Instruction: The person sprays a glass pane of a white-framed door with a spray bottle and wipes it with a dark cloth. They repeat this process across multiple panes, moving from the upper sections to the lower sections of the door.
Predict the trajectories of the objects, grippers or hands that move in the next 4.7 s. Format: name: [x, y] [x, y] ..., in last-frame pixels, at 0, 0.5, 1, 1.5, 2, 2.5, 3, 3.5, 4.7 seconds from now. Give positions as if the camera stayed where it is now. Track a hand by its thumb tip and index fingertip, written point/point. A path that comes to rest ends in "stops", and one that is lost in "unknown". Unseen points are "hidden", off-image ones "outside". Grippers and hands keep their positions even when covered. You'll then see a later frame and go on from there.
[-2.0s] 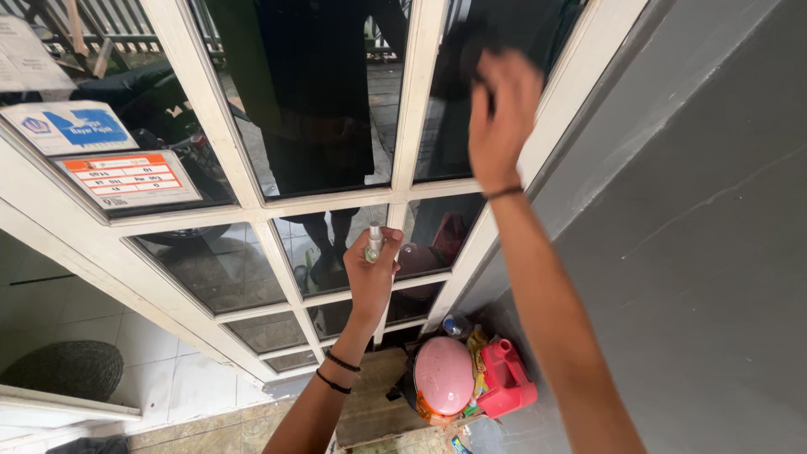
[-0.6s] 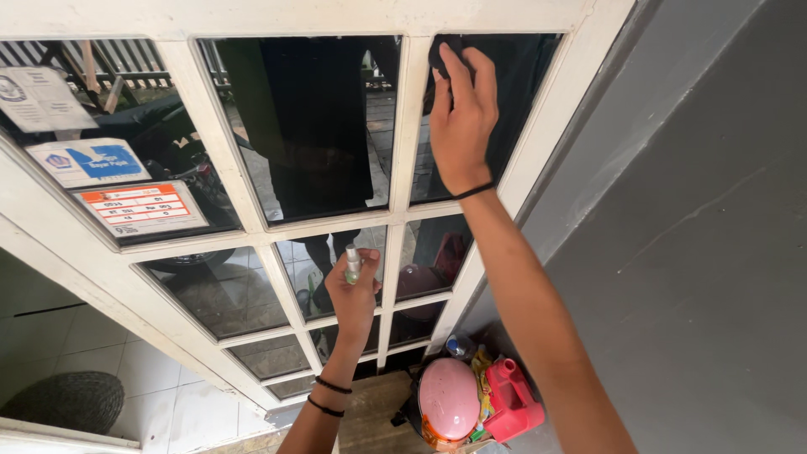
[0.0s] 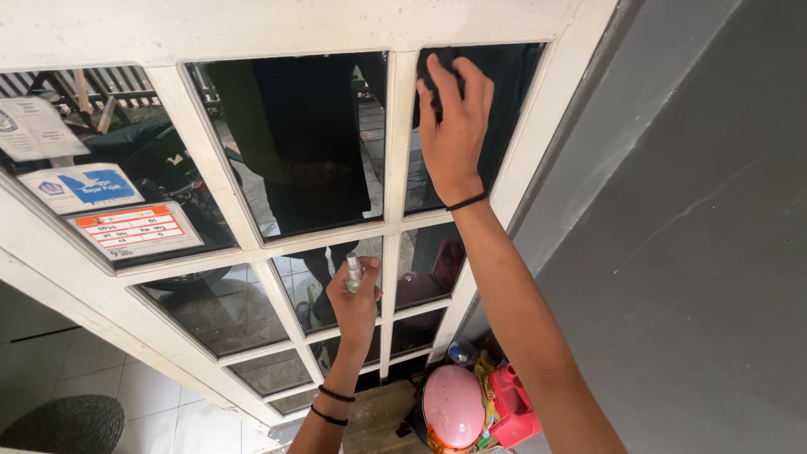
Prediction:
small clear spray bottle: [353, 276] [342, 279] [339, 296] [353, 296] [360, 293] [387, 195] [398, 168] [402, 169] [411, 172]
dark cloth: [438, 69] [443, 69] [527, 74] [523, 70] [502, 134] [509, 115] [514, 98] [489, 178] [486, 180]
left hand: [377, 262]/[379, 265] [365, 266]/[367, 269] [363, 281]/[365, 286] [377, 283]/[379, 287] [383, 280]/[385, 284] [415, 184]/[411, 188] [418, 157]/[415, 159] [421, 158]/[415, 160] [420, 173]/[417, 171]
right hand: [427, 91]/[430, 65] [451, 91]/[433, 81] [520, 101]/[510, 76] [514, 96]/[507, 82] [502, 153]/[489, 142] [505, 138]/[496, 129] [504, 111]/[500, 93] [496, 190]/[480, 172] [491, 197]/[479, 183]

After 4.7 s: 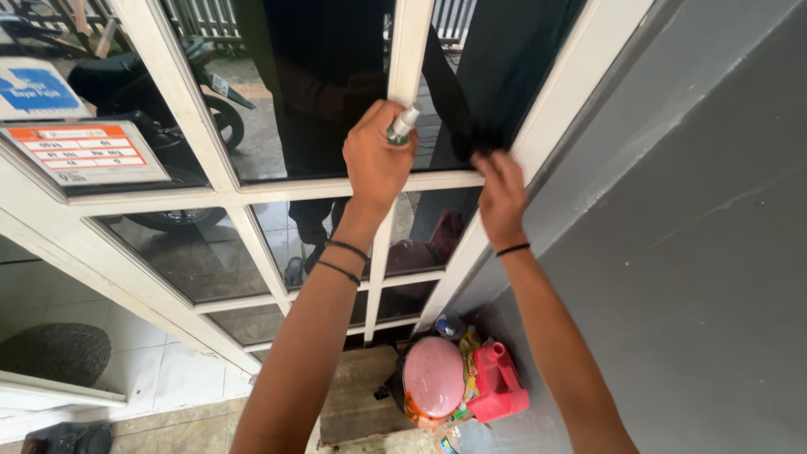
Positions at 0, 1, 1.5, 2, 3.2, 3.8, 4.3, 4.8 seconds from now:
dark cloth: [489, 146] [491, 116] [489, 87] outside [471, 145] [456, 161] [447, 94] outside
right hand: [492, 167]/[480, 149] [498, 143]/[485, 124] [491, 116]/[484, 92] [544, 48]/[533, 11] [471, 175]/[456, 161] [465, 180]/[445, 167] [448, 123]/[434, 108] [508, 31]/[486, 1]

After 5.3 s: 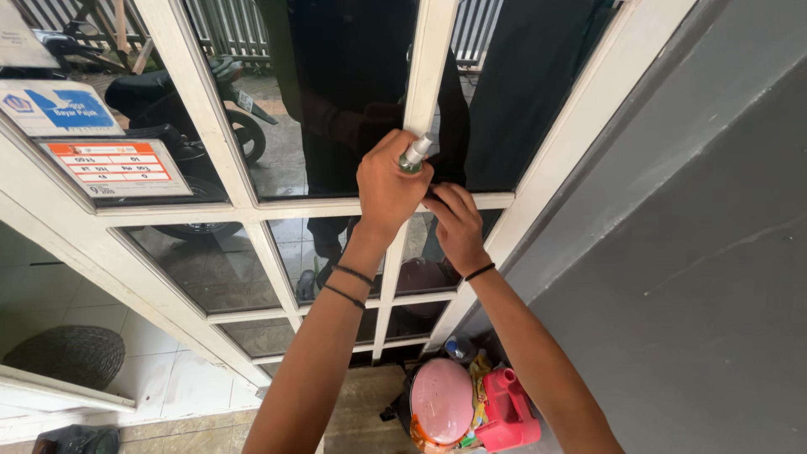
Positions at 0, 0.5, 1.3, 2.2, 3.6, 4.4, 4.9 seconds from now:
small clear spray bottle: [414, 155] [417, 155] [348, 268] [323, 409] outside [159, 414] [159, 403]
dark cloth: [438, 190] [517, 177] [444, 195] [355, 382] [218, 453] [184, 415] [185, 398]
left hand: [423, 162]/[420, 157] [426, 165]/[422, 158] [377, 260]/[365, 268] [349, 396]/[338, 395] outside [177, 424]/[179, 409] [178, 404]/[177, 389]
right hand: [443, 208]/[427, 198] [510, 182]/[522, 170] [432, 200]/[446, 193] [367, 382]/[357, 358] outside/[232, 438] [191, 427]/[199, 404] [186, 407]/[199, 385]

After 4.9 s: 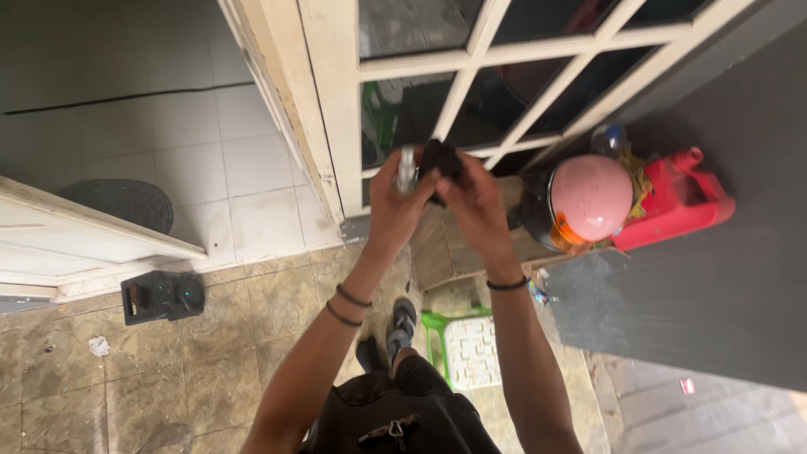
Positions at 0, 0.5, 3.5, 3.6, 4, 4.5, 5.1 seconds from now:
small clear spray bottle: [406, 173] [379, 43] outside outside outside outside outside
dark cloth: [439, 164] outside hidden outside outside outside outside
left hand: [439, 168]/[428, 152] [427, 33]/[408, 26] outside outside outside outside outside
right hand: [442, 178]/[447, 150] outside unknown

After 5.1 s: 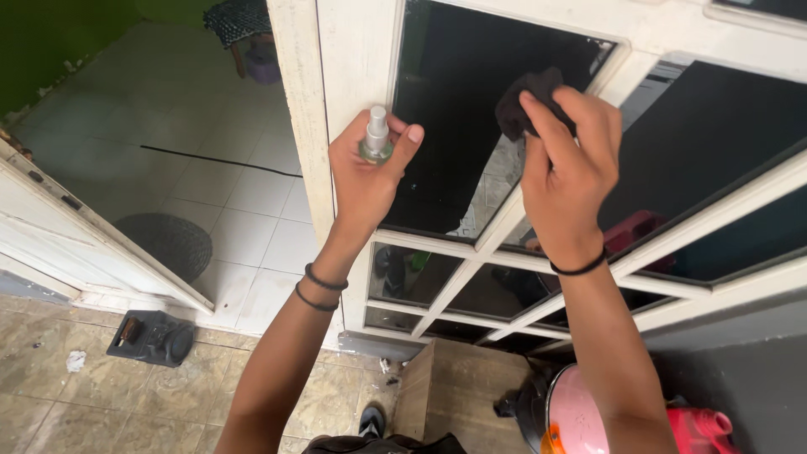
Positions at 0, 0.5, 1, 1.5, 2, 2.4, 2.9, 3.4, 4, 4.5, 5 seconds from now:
small clear spray bottle: [376, 137] [375, 150] [366, 181] [336, 241] [357, 226] [385, 296] [399, 330] [407, 339] [477, 327] [460, 318] [471, 306]
dark cloth: [530, 103] [523, 107] [465, 216] [430, 281] [446, 332] [452, 359] [431, 349] [426, 331] [366, 322] [376, 312] [375, 307]
left hand: [418, 130]/[408, 138] [413, 144]/[403, 149] [383, 164]/[403, 164] [332, 210]/[364, 235] [376, 220]/[375, 254] [404, 299]/[417, 305] [430, 338]/[426, 332] [411, 310]/[412, 303] [347, 305]/[363, 292] [363, 291]/[374, 280] [364, 290]/[373, 280]
right hand: [537, 128]/[526, 102] [523, 137]/[518, 108] [464, 209]/[474, 186] [436, 274]/[442, 253] [452, 325]/[459, 306] [468, 347]/[458, 323] [461, 346]/[441, 320] [412, 351]/[406, 349] [522, 306]/[469, 313] [507, 303]/[466, 300] [505, 290]/[469, 298]

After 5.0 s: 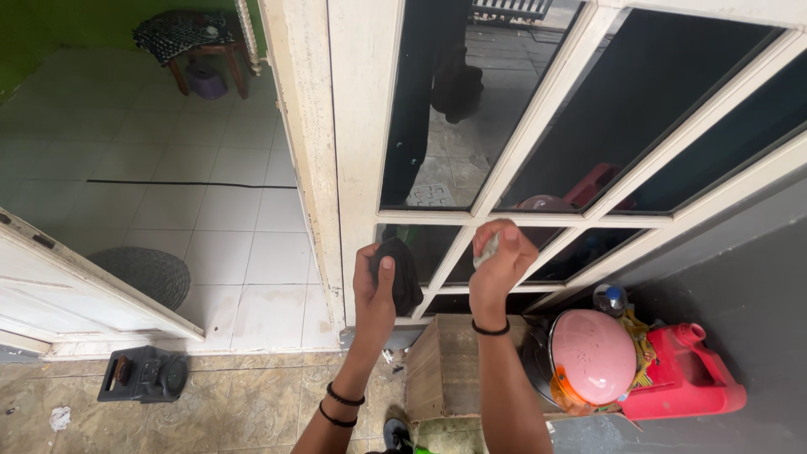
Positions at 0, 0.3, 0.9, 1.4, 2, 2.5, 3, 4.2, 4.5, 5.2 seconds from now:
small clear spray bottle: [487, 251] [466, 265] [467, 259] [481, 272] [452, 324] [475, 320] [440, 320] [515, 264] [507, 264] [463, 276]
dark cloth: [398, 275] [396, 275] [398, 268] [402, 272] [384, 293] [389, 293] [388, 293] [423, 276] [420, 271] [403, 275]
left hand: [387, 260]/[390, 253] [384, 257]/[386, 249] [389, 252]/[389, 245] [392, 256]/[391, 248] [370, 277]/[370, 272] [378, 278]/[380, 273] [376, 276]/[377, 272] [415, 261]/[415, 254] [412, 255]/[410, 246] [392, 264]/[394, 256]
right hand: [515, 228]/[482, 247] [481, 248]/[458, 262] [471, 253]/[454, 264] [493, 265]/[468, 279] [460, 308]/[442, 325] [487, 303]/[465, 319] [444, 315]/[437, 331] [528, 258]/[498, 262] [520, 258]/[490, 263] [478, 267]/[451, 270]

